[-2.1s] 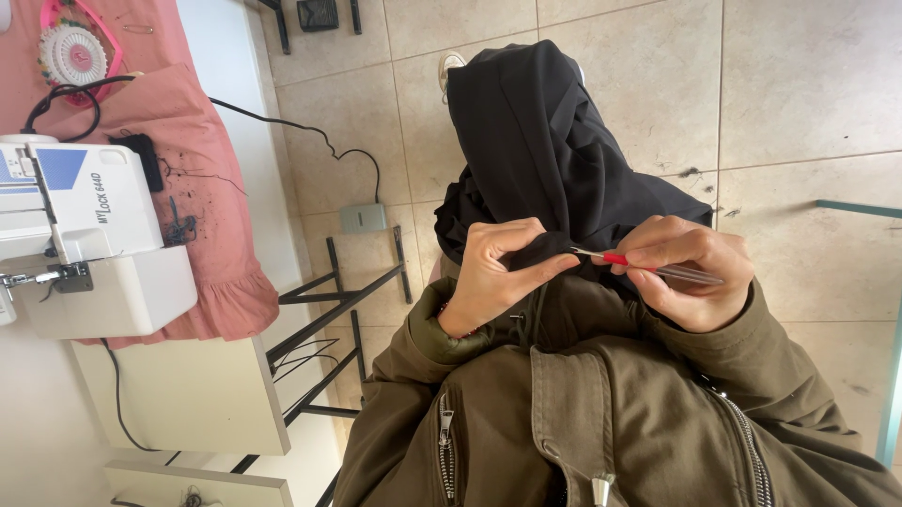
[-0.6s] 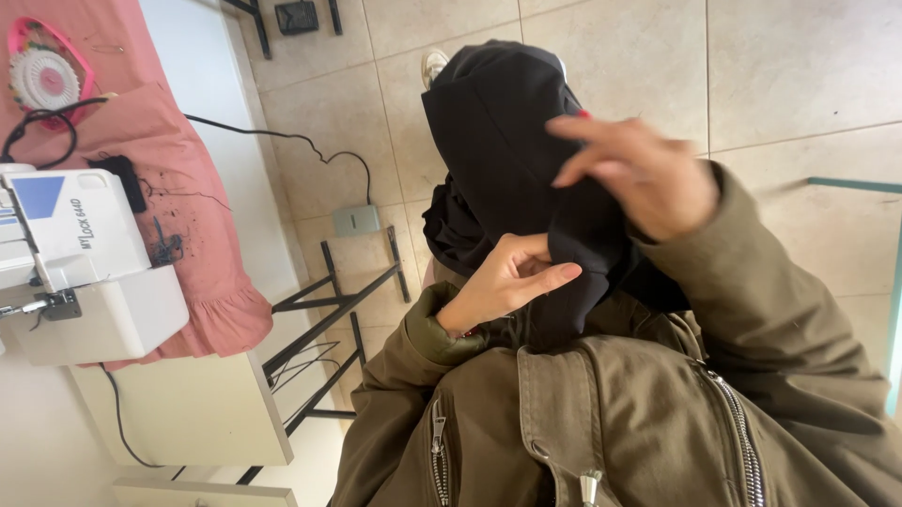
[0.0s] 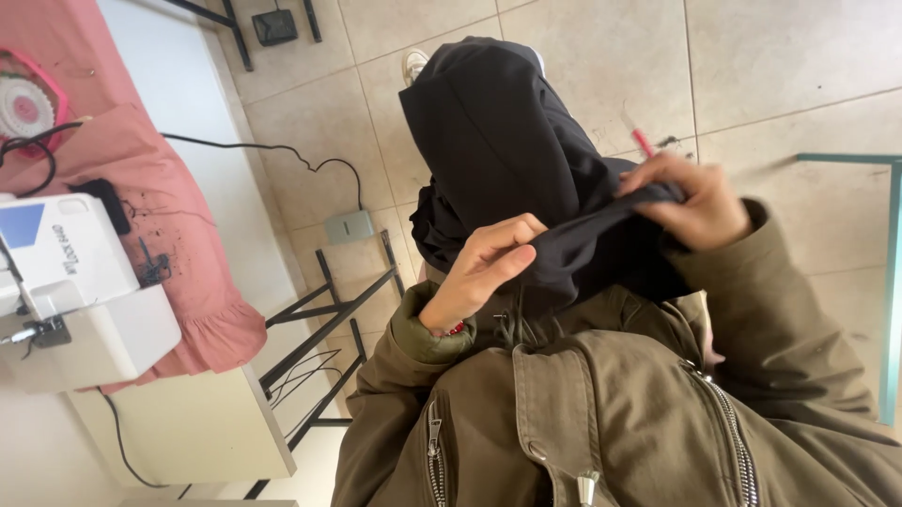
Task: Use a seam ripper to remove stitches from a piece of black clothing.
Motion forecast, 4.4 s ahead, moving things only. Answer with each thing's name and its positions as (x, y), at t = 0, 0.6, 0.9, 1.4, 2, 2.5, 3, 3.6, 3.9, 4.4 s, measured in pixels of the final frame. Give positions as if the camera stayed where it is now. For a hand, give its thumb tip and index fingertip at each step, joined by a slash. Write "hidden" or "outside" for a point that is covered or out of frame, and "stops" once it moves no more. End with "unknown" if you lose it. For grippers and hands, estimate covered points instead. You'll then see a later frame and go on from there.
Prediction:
black garment: (536, 190) (534, 182) (541, 167) (561, 175) (563, 173) (565, 172) stops
red seam ripper: (647, 148) (476, 41) (646, 195) (653, 264) (657, 266) (643, 272) (644, 276) (644, 268) (634, 267) (681, 247)
left hand: (533, 251)/(532, 266) (565, 244)/(560, 254) (569, 250)/(585, 227) (589, 252)/(579, 254) (594, 257)/(596, 233) (601, 261)/(596, 225) (597, 257)/(596, 231) (612, 271)/(606, 270) (608, 256)/(603, 257) (587, 229)/(590, 233)
right hand: (636, 207)/(634, 190) (487, 66)/(466, 75) (688, 199)/(660, 198) (662, 273)/(664, 257) (651, 272)/(665, 262) (630, 279)/(637, 265) (633, 277)/(641, 259) (640, 276)/(648, 260) (635, 278)/(639, 258) (658, 248)/(665, 228)

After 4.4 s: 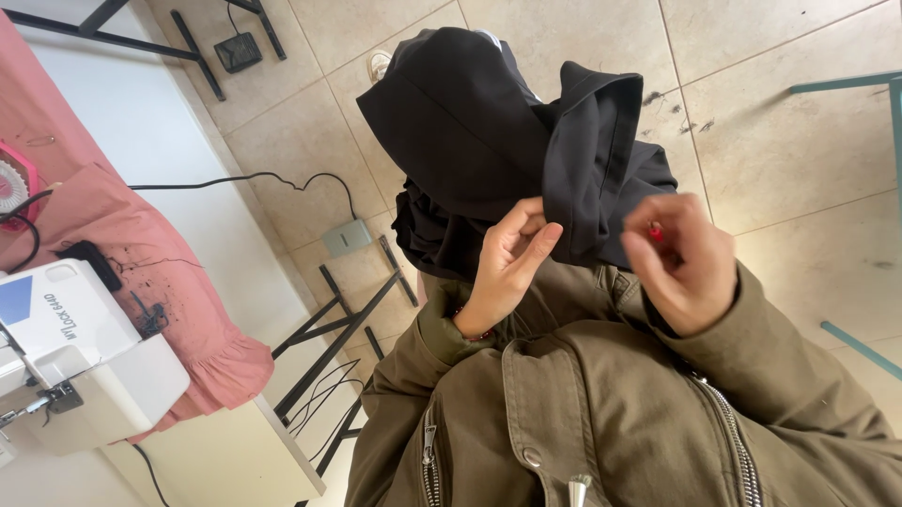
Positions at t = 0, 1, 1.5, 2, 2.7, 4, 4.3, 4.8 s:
black garment: (533, 169) (527, 165) (525, 165) (524, 166) (526, 168) (504, 165) (503, 167) (495, 179)
red seam ripper: (657, 234) (614, 225) (614, 226) (613, 227) (619, 224) (559, 253) (565, 264) (553, 278)
left hand: (557, 229)/(562, 231) (548, 226)/(545, 216) (547, 232)/(539, 224) (562, 240)/(547, 226) (541, 256)/(541, 262) (517, 246)/(519, 235) (517, 249)/(524, 259) (529, 274)/(538, 264)
right hand: (633, 238)/(638, 216) (584, 232)/(589, 233) (586, 231)/(587, 234) (583, 232)/(584, 228) (590, 223)/(592, 219) (550, 224)/(537, 216) (566, 229)/(539, 224) (556, 263)/(533, 242)

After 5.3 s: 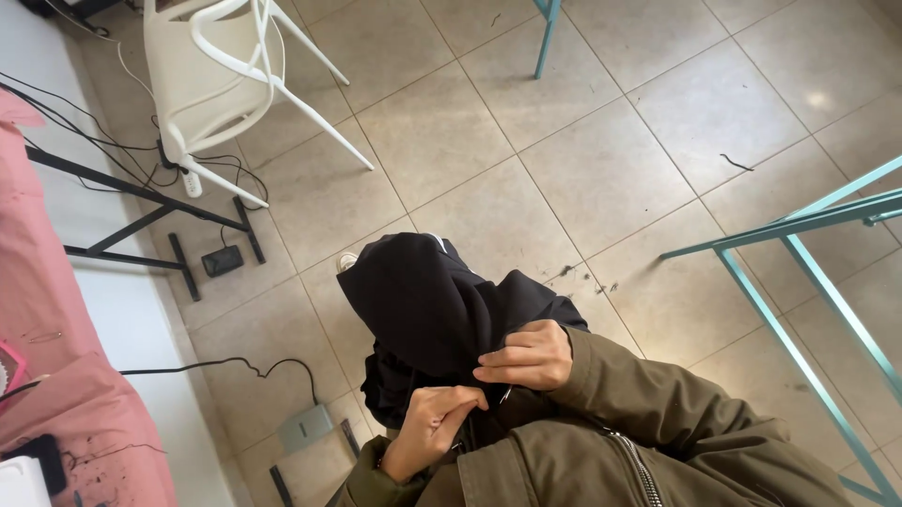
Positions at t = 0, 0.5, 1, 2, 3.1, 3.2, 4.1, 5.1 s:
black garment: (458, 321) (451, 314) (435, 284) (465, 307) (457, 286) (459, 287) (462, 286) (469, 287)
red seam ripper: (507, 392) (524, 349) (535, 319) (585, 231) (528, 340) (531, 343) (524, 350) (517, 350)
left hand: (475, 401)/(483, 403) (436, 394)/(448, 398) (459, 340)/(445, 301) (437, 341)/(432, 358) (486, 345)/(491, 334) (486, 346)/(490, 337) (498, 350)/(497, 347) (486, 347)/(486, 358)
right hand: (501, 373)/(480, 368) (506, 327)/(493, 328) (500, 304)/(490, 302) (554, 228)/(554, 240) (534, 344)/(529, 337) (534, 350)/(529, 337) (536, 345)/(532, 371) (522, 355)/(523, 368)

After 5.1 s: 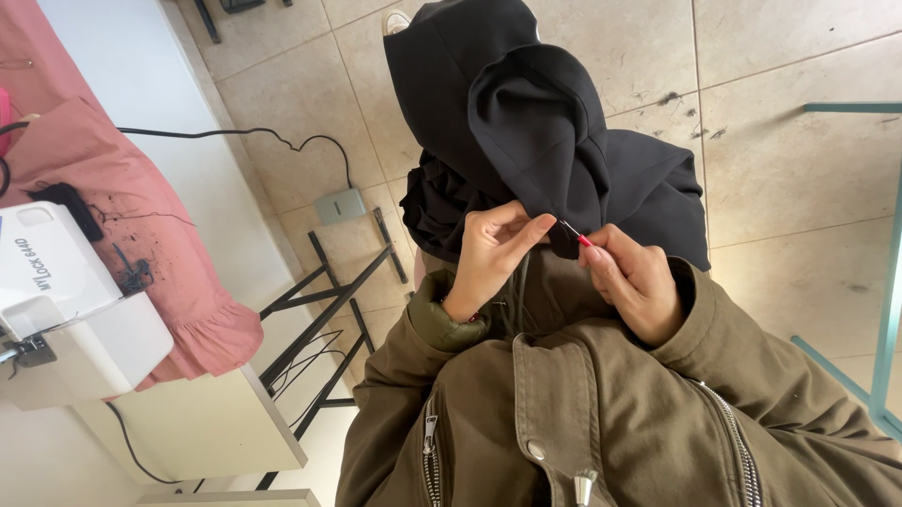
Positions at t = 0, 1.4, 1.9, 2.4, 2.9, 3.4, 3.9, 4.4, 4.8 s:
red seam ripper: (586, 242) (585, 244) (584, 242) (622, 202) (598, 216) (602, 213) (588, 256) (580, 254) (585, 247)
left hand: (544, 227)/(539, 238) (559, 233)/(563, 226) (563, 237)/(567, 227) (545, 224)/(545, 187) (558, 229)/(534, 210) (530, 221)/(529, 216) (551, 227)/(547, 220) stops
right hand: (592, 251)/(587, 264) (592, 251)/(587, 265) (594, 247)/(585, 263) (586, 209)/(594, 180) (566, 216)/(565, 204) (571, 218)/(572, 211) (588, 277)/(568, 272) (592, 259)/(574, 285) (598, 260)/(583, 264)

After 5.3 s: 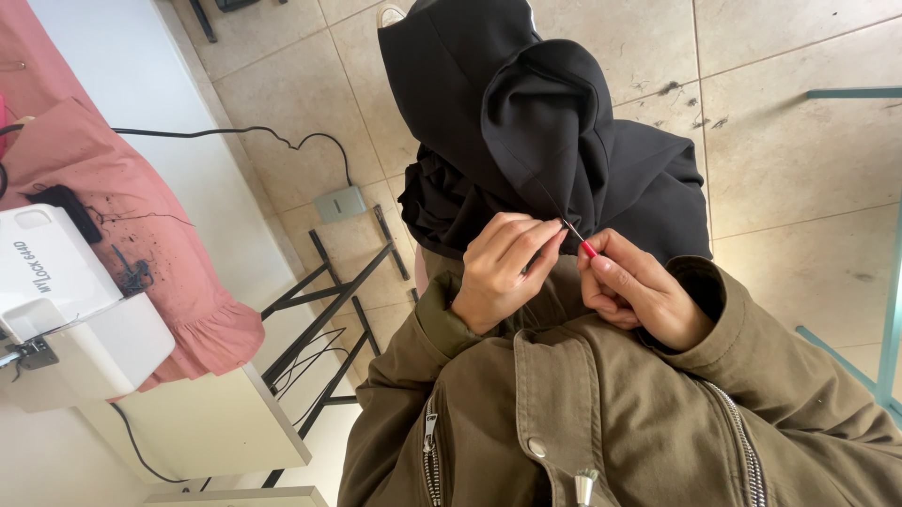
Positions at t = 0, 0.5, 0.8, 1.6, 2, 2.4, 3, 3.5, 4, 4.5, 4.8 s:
red seam ripper: (588, 249) (585, 245) (590, 237) (589, 239) (588, 242) (584, 241) (585, 241) (586, 238) stops
left hand: (560, 229)/(557, 219) (564, 234)/(565, 221) (539, 214)/(531, 197) (573, 230)/(574, 227) (563, 229)/(567, 220) (556, 225)/(559, 228) (558, 228)/(562, 220) (570, 234)/(571, 226) (570, 239)/(569, 227) (551, 215)/(553, 221) (551, 217)/(553, 212)
right hand: (601, 261)/(583, 271) (596, 257)/(580, 267) (601, 251)/(584, 257) (602, 244)/(588, 270) (599, 248)/(591, 277) (599, 249)/(583, 275) (598, 250)/(586, 279) (597, 247)/(587, 277) (599, 238)/(586, 267) stops

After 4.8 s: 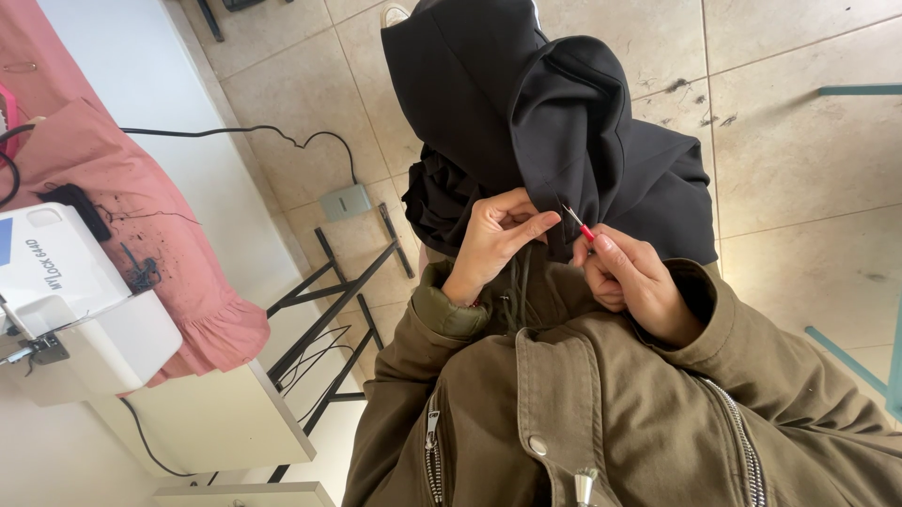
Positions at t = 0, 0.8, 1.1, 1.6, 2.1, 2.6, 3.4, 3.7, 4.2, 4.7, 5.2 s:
black garment: (547, 138) (549, 141) (547, 141) (550, 140) (548, 139) (549, 141) (548, 140) (547, 140) (548, 145) (550, 150) (541, 170)
red seam ripper: (586, 231) (585, 232) (584, 230) (578, 220) (577, 228) (577, 228) (572, 228) (577, 225) (585, 219) (598, 213) (669, 105)
left hand: (553, 217)/(556, 211) (565, 232)/(565, 228) (566, 241)/(558, 238) (553, 213)/(558, 209) (549, 216)/(553, 206) (560, 234)/(561, 221) (547, 214)/(549, 207) (558, 224)/(560, 217) (569, 253)/(559, 242) (566, 280)/(550, 269) (527, 279)/(527, 259)
right hand: (604, 237)/(582, 267) (601, 238)/(584, 265) (602, 232)/(587, 264) (593, 227)/(581, 253) (592, 236)/(580, 261) (596, 231)/(578, 260) (588, 233)/(577, 258) (593, 231)/(575, 258) (601, 224)/(583, 253) (618, 217)/(595, 245) (621, 128)/(629, 81)

